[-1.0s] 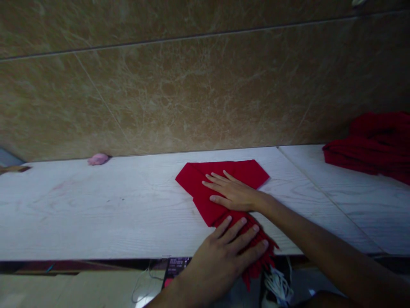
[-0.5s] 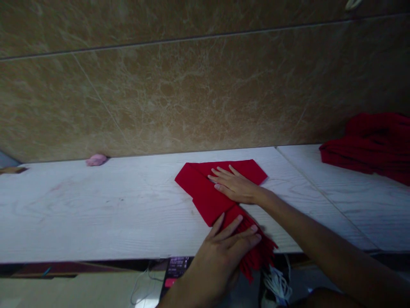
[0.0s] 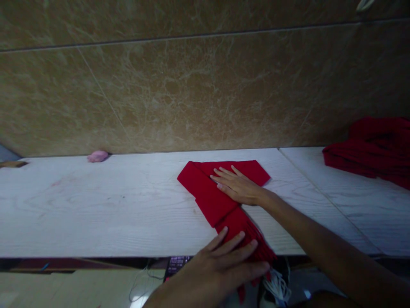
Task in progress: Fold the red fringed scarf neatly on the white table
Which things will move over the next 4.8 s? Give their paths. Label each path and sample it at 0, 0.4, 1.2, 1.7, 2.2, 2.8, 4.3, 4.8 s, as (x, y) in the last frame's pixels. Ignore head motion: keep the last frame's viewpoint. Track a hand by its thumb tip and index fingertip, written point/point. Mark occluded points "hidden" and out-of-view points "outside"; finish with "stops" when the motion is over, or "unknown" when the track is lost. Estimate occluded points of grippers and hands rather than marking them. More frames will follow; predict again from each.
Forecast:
left hand: (244, 294)/(265, 260) (221, 202)/(216, 181) (244, 173)/(250, 168) (242, 187)/(247, 177) (242, 187)/(246, 178) (225, 169)/(229, 163) (189, 159)/(189, 160) (195, 156)/(189, 166)
right hand: (216, 186)/(210, 177) (213, 194)/(206, 172) (189, 215)/(186, 200) (198, 209)/(196, 206) (199, 209)/(198, 210) (194, 203)/(192, 193) (191, 205)/(189, 188) (191, 204)/(189, 188)

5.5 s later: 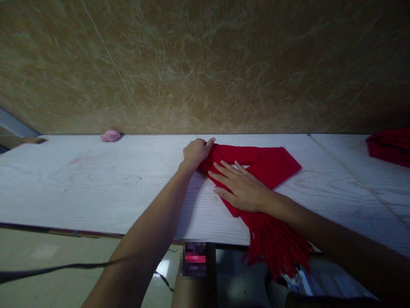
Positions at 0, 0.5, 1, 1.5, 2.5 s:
left hand: (214, 139)/(206, 151) (211, 131)/(207, 148) (210, 137)/(206, 149) (209, 138)/(208, 143) (227, 147)/(227, 140)

